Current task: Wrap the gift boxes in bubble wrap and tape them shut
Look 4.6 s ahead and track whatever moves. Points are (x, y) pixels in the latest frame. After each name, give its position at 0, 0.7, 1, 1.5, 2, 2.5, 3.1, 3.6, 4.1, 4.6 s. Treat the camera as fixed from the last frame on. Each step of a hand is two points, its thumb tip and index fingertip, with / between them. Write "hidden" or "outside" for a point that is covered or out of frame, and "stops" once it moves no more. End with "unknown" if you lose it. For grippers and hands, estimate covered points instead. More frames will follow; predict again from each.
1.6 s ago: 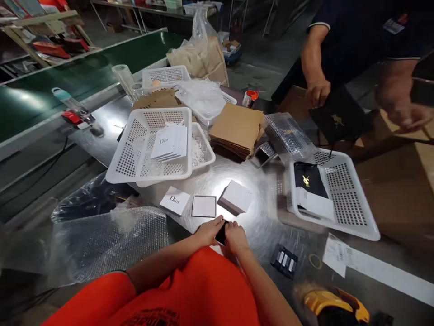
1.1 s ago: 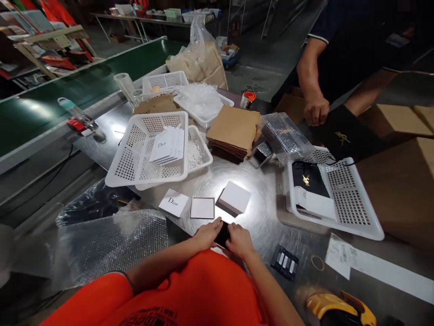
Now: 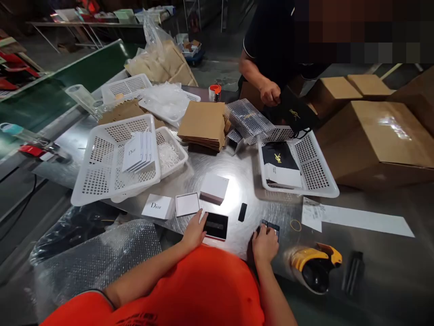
white Dior box lid: (187, 204) (187, 204) (187, 204) (187, 204) (187, 204) (187, 204) (187, 204) (187, 204) (188, 203) (195, 222)
black lipstick carton: (264, 228) (243, 226) (213, 223) (213, 224) (213, 224) (218, 227) (218, 226) (216, 225) (216, 226) hidden
left hand: (202, 232)/(208, 215) (201, 229)/(205, 221) (203, 229)/(205, 218) (202, 229)/(206, 218) (209, 223)/(207, 220) (210, 223)/(206, 220) (208, 226)/(207, 221) (206, 227)/(209, 219) (190, 219)/(194, 211) (187, 218)/(195, 218)
right hand: (259, 232)/(262, 227) (243, 233)/(242, 226) (219, 229)/(214, 222) (218, 231)/(215, 222) (222, 228)/(214, 222) (226, 225)/(229, 223) (239, 211)/(242, 209) (223, 223)/(221, 224) (224, 224)/(220, 222) (205, 233)/(205, 219)

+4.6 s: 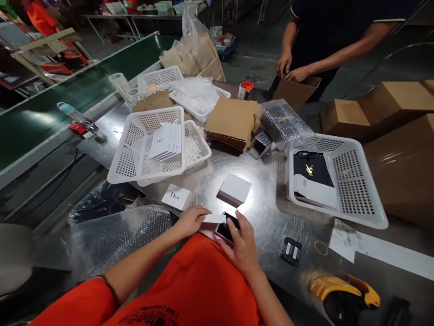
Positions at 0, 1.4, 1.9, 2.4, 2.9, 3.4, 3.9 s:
white gift box with black lining: (229, 229) (225, 233) (229, 230) (228, 231) (228, 232) (229, 235) (204, 198)
white Dior box lid: (213, 222) (225, 228) (228, 224) (227, 225) (228, 226) (230, 228) (206, 192)
left hand: (205, 216)/(213, 217) (226, 227)/(224, 218) (224, 221)/(226, 221) (226, 224)/(227, 224) (224, 230)/(223, 224) unknown
right hand: (223, 235)/(225, 221) (226, 238)/(228, 215) (228, 234)/(233, 212) (226, 234)/(231, 213) (224, 235)/(230, 215) (228, 237)/(236, 216) (237, 204)/(247, 188)

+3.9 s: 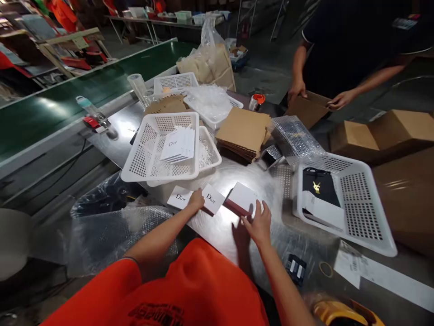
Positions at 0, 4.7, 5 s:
white gift box with black lining: (242, 199) hidden (239, 242)
white Dior box lid: hidden (236, 232) (221, 229)
left hand: (205, 200)/(203, 192) (229, 236)/(236, 217) (213, 238)/(217, 213)

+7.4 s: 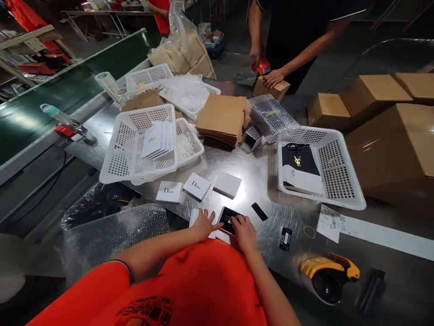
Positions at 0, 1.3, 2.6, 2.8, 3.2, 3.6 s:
white gift box with black lining: (230, 221) (233, 222) (231, 222) (231, 222) (230, 222) (237, 230)
white Dior box lid: (198, 220) (198, 220) (198, 220) (198, 220) (193, 221) (233, 218)
left hand: (205, 241)/(223, 223) (217, 239)/(226, 224) (207, 246)/(223, 224) (203, 246)/(219, 222) (202, 243)/(216, 215) (232, 234)/(239, 204)
right hand: (235, 223)/(229, 217) (236, 222)/(232, 221) (238, 220)/(235, 215) (239, 219)/(235, 215) (237, 217)/(234, 215) (253, 222)/(252, 219)

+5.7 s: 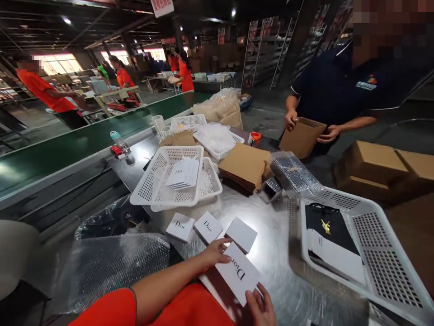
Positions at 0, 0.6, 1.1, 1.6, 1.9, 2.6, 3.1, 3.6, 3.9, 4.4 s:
white gift box with black lining: (235, 282) (204, 229) stops
white Dior box lid: (239, 272) (206, 222) stops
black lipstick carton: hidden outside outside outside (295, 323) (282, 317) outside stops
white gift box with black lining: (241, 235) (241, 235) (243, 239) (263, 307) (256, 305) (264, 292) (253, 289) (257, 311) (268, 294) (255, 306)
right hand: (251, 287)/(254, 282) outside outside outside/(284, 305) (271, 320)/(271, 291) (260, 316)/(271, 308) (272, 315)/(292, 301) (241, 318)/(269, 284) (256, 313)/(293, 292) (240, 320)/(272, 283)

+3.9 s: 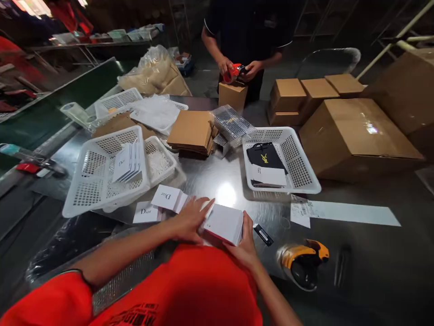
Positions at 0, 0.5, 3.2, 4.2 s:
white gift box with black lining: (223, 225) (216, 238) hidden (206, 224)
left hand: (207, 242)/(217, 202) (204, 250)/(219, 216) unknown
right hand: (223, 241)/(243, 213) (213, 252)/(227, 216) (222, 221)/(219, 220) (209, 227)/(208, 221)

